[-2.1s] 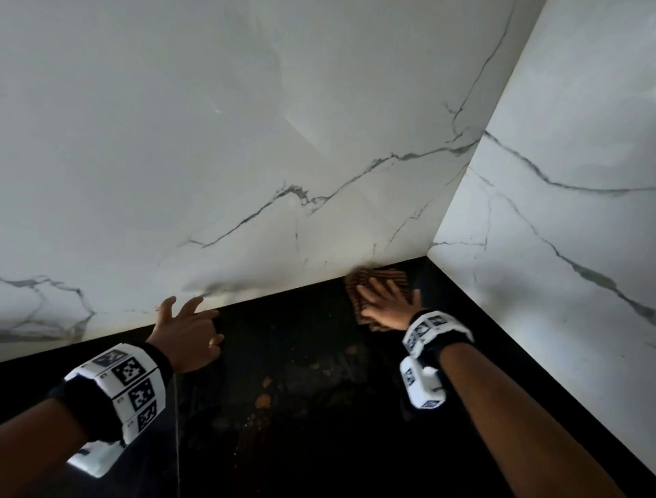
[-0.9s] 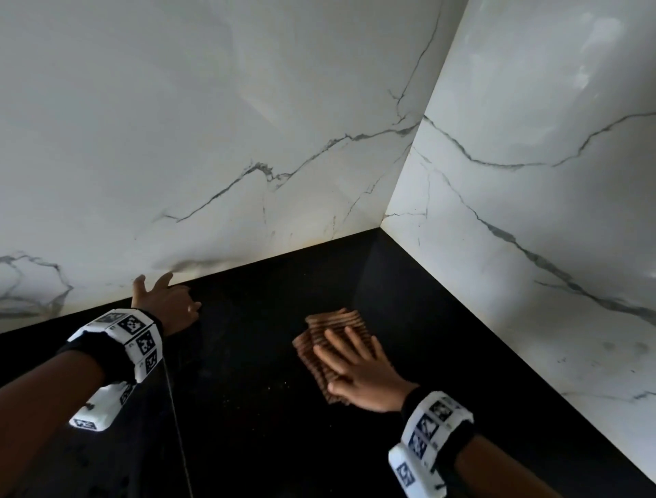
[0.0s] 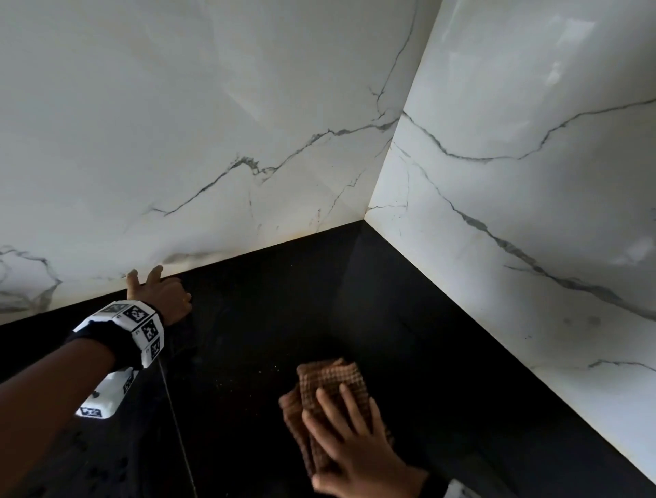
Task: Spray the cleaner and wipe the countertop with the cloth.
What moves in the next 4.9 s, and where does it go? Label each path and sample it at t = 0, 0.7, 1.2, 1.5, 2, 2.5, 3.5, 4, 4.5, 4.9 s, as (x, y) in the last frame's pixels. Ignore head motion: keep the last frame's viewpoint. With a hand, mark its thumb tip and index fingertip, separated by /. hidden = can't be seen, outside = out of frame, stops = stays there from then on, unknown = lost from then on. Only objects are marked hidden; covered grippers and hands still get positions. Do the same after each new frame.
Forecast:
brown checked cloth: (328, 411) (441, 317) (268, 274) (279, 288) (484, 381) (280, 406) (421, 475) (331, 315) (179, 285) (159, 318)
left hand: (188, 297)/(185, 294) (191, 301)/(190, 301) (198, 301)/(192, 301) (191, 299)/(187, 300) (164, 326)/(170, 298) (116, 400)/(128, 375) (108, 390)/(111, 384) (110, 386)/(110, 389) (96, 403)/(114, 376) (95, 402)/(115, 370)
right hand: (312, 476)/(313, 398) (409, 326)/(424, 309) (237, 299)/(247, 272) (270, 314)/(264, 287) (448, 389)/(464, 367) (229, 452)/(254, 392) (355, 465)/(397, 440) (278, 324)/(310, 310) (107, 317)/(157, 290) (140, 347)/(144, 321)

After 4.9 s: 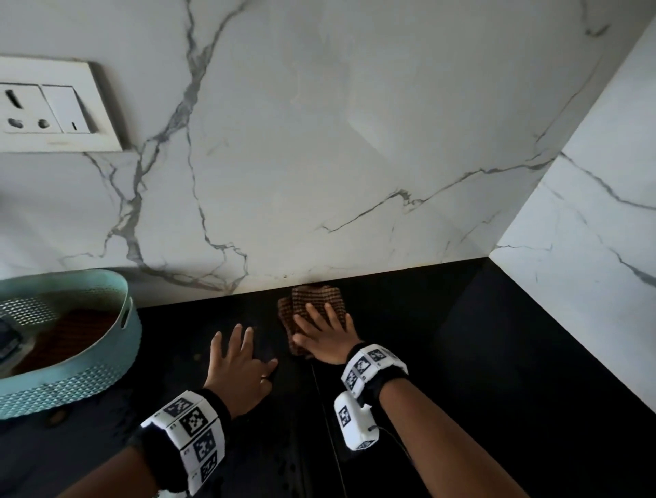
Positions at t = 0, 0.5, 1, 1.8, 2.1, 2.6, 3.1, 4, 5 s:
brown checked cloth: (311, 317) (395, 345) (380, 374) (395, 395) (432, 355) (549, 459) outside outside (362, 453)
left hand: (269, 375)/(279, 353) (265, 371)/(278, 359) (264, 370)/(274, 356) (265, 376)/(274, 359) (273, 365)/(270, 357) (274, 363)/(269, 356) (323, 430)/(330, 392) outside outside
right hand: (297, 339)/(297, 317) (346, 360)/(369, 340) (349, 398)/(361, 368) (368, 423)/(377, 388) (391, 365)/(411, 348) (487, 443)/(514, 433) outside outside (295, 477)/(337, 429)

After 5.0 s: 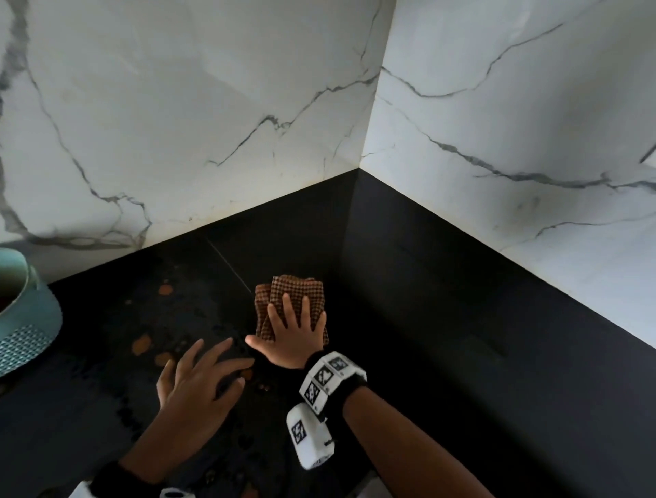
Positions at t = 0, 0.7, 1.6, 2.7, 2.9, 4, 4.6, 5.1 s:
brown checked cloth: (291, 309) outside outside outside outside (424, 479) (378, 372) (301, 344)
left hand: (252, 372)/(263, 363) outside outside outside outside outside (46, 470)/(66, 439) outside/(35, 406)
right hand: (246, 337)/(270, 306) outside outside outside outside outside/(410, 479) (375, 394)/(359, 369) (295, 349)/(296, 317)

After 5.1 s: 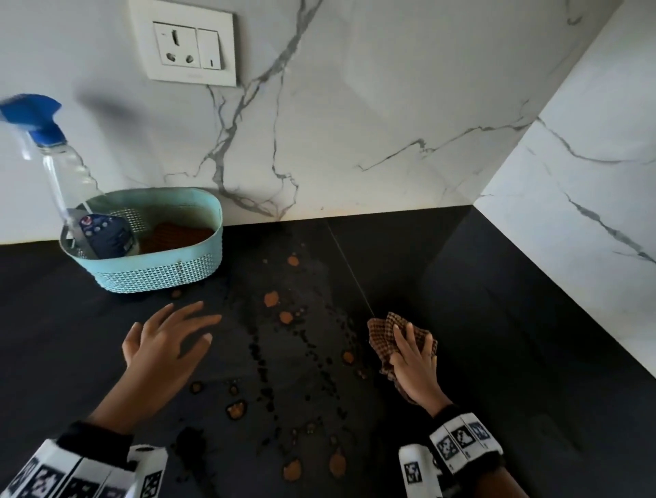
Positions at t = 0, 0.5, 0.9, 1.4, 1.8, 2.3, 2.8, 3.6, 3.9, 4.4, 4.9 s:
brown checked cloth: (398, 349) (356, 250) (323, 227) (262, 241) (339, 248) (258, 266) (339, 268) (351, 295) (269, 315) (358, 321) (425, 411)
left hand: (207, 336)/(224, 316) (199, 259)/(193, 245) (201, 256)/(192, 253) (202, 260)/(192, 254) (204, 260)/(194, 246) (202, 261)/(196, 241) (203, 263)/(197, 241) (202, 263)/(195, 242) (201, 266)/(193, 243) (201, 269)/(191, 245) (214, 302)/(207, 252)
right hand: (393, 352)/(397, 324) (346, 250)/(346, 237) (292, 231)/(311, 219) (253, 255)/(245, 237) (329, 251)/(324, 237) (259, 278)/(241, 267) (322, 275)/(321, 255) (324, 309)/(332, 281) (273, 333)/(251, 315) (367, 336)/(346, 318) (433, 437)/(407, 415)

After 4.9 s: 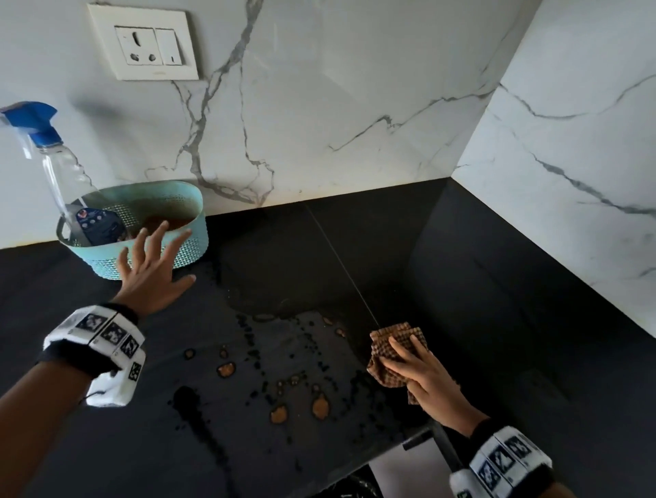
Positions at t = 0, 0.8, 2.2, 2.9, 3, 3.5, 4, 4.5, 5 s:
brown checked cloth: (398, 356) (311, 329) (289, 395) (398, 287) (368, 298) (338, 409) (417, 379) (374, 381) (372, 383)
left hand: (199, 278)/(188, 234) (210, 473)/(219, 420) (184, 423)/(191, 380) (158, 423)/(171, 389) (156, 424)/(170, 390) (195, 431)/(207, 390) (192, 460)/(205, 414) (200, 457)/(208, 406) (188, 405)/(204, 364)
right hand: (407, 379)/(381, 360) (300, 352)/(285, 325) (287, 409)/(262, 392) (405, 284)/(392, 272) (368, 295)/(358, 286) (355, 393)/(340, 375) (423, 372)/(413, 356) (405, 374)/(387, 345) (343, 414)/(345, 382)

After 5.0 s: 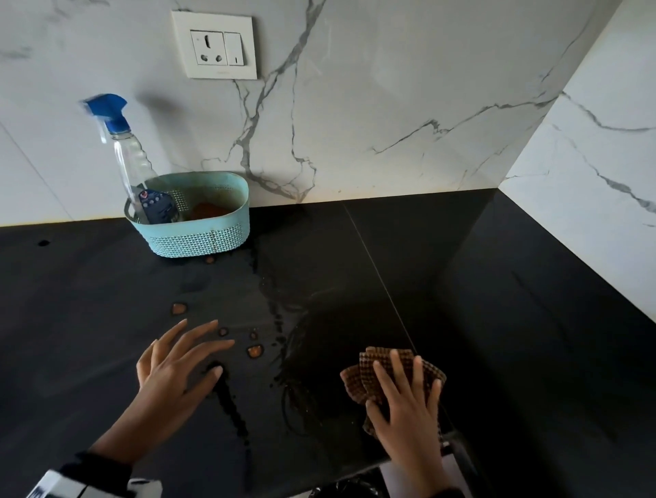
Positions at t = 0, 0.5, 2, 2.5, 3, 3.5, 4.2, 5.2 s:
brown checked cloth: (393, 384) (369, 324) (316, 257) (304, 272) (238, 221) (148, 272) (340, 257) (214, 275)
teal plastic basket with spray bottle and rag: (191, 215) (191, 215) (189, 212) (121, 215) (98, 206) (73, 196) (188, 211) (202, 209)
left hand: (219, 372)/(236, 338) (181, 278)/(186, 262) (167, 238)/(152, 237) (95, 244)/(80, 238) unknown
right hand: (360, 409)/(365, 380) (344, 322)/(363, 298) (292, 263)/(305, 243) (276, 267)/(299, 252) (208, 218)/(230, 207) (131, 282)/(129, 260) (316, 257)/(332, 241) (182, 277)/(200, 255)

